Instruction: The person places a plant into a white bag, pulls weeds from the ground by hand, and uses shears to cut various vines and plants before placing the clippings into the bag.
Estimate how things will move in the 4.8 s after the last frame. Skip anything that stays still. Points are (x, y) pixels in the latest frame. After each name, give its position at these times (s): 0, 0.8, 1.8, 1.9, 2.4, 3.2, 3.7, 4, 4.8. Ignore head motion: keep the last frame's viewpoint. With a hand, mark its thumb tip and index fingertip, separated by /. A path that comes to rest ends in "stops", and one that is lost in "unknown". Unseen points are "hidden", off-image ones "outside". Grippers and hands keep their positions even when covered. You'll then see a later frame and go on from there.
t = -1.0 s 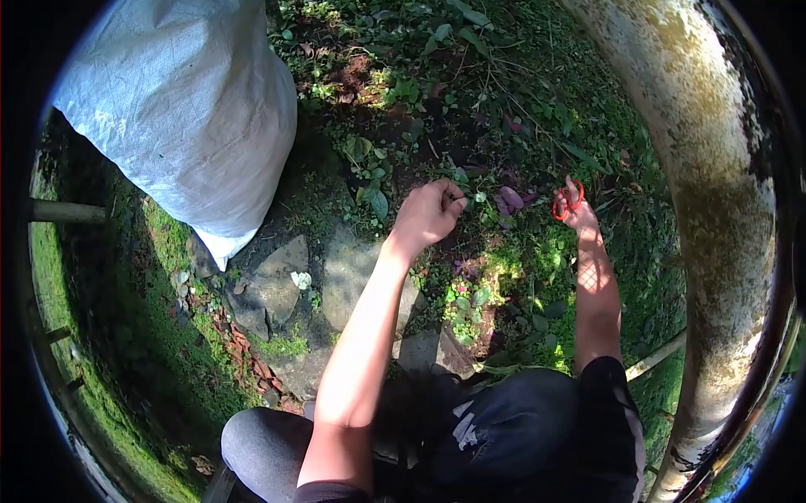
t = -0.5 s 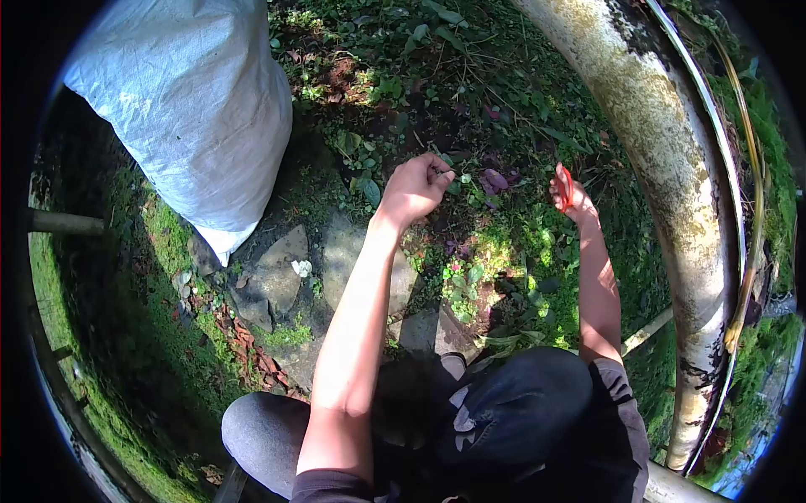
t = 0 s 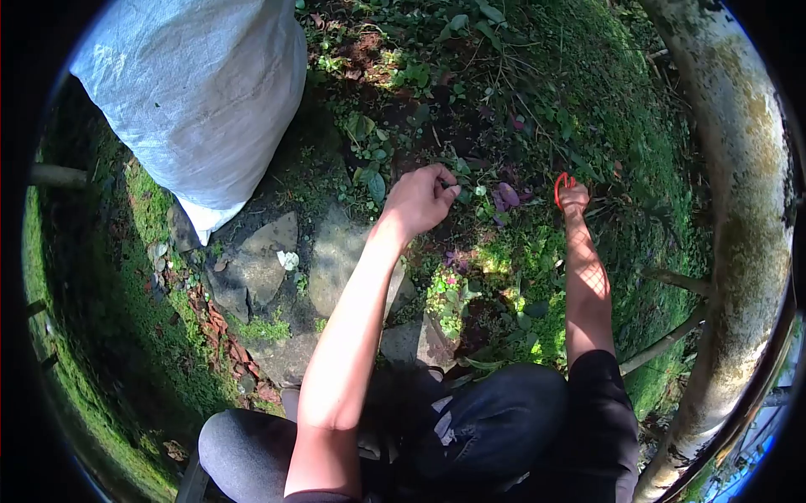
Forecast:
orange-handled shears: (563, 187) (559, 181) (560, 238) (556, 251) hidden (598, 239) (488, 252) (496, 260) (519, 277)
thin pale dry stalk: hidden hidden (470, 207) (447, 220) hidden hidden hidden hidden hidden
left hand: (454, 192)/(447, 185) (440, 182)/(433, 177) (428, 202)/(442, 206) (411, 196)/(427, 201) (353, 177)/(390, 180) (437, 207)/(456, 202) (510, 245)/(512, 259) (526, 252)/(520, 270) (537, 279)/(527, 284)
right hand: (558, 183)/(561, 184) (551, 175)/(557, 177) (519, 240)/(540, 234) (509, 259)/(539, 249) unknown

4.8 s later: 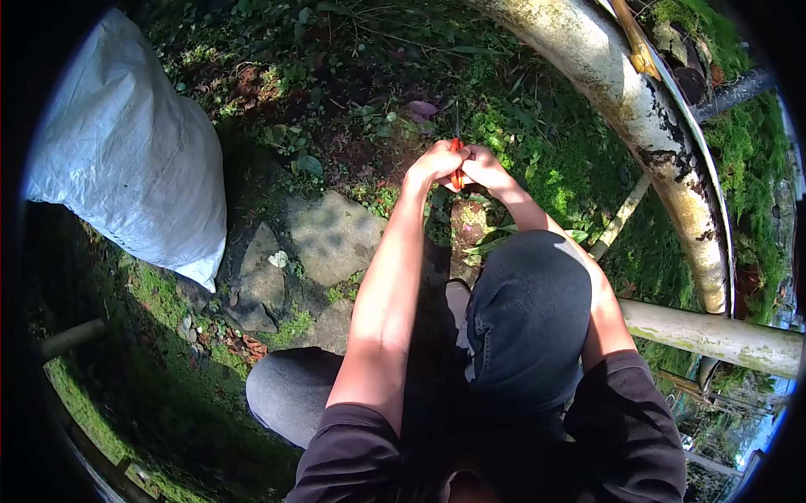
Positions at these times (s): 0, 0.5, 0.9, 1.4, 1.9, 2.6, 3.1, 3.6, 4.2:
orange-handled shears: (456, 156) (509, 127) (512, 107) (513, 94) (517, 89) (515, 110) (449, 137) (337, 137) hidden
long brown dried leaves: hidden hidden hidden hidden hidden hidden (366, 61) (155, 21) hidden
left hand: (472, 148)/(470, 158) (428, 124)/(420, 128) (413, 128)/(409, 128) (398, 142)/(398, 139) (392, 147)/(389, 145) (416, 133)/(414, 130) (351, 136)/(348, 134) unknown
right hand: (457, 161)/(449, 158) (500, 107)/(501, 127) (514, 89)/(501, 103) (515, 81)/(503, 93) (516, 78)/(503, 90) (517, 95)/(500, 105) (456, 118)/(434, 148) (357, 95)/(315, 165) unknown

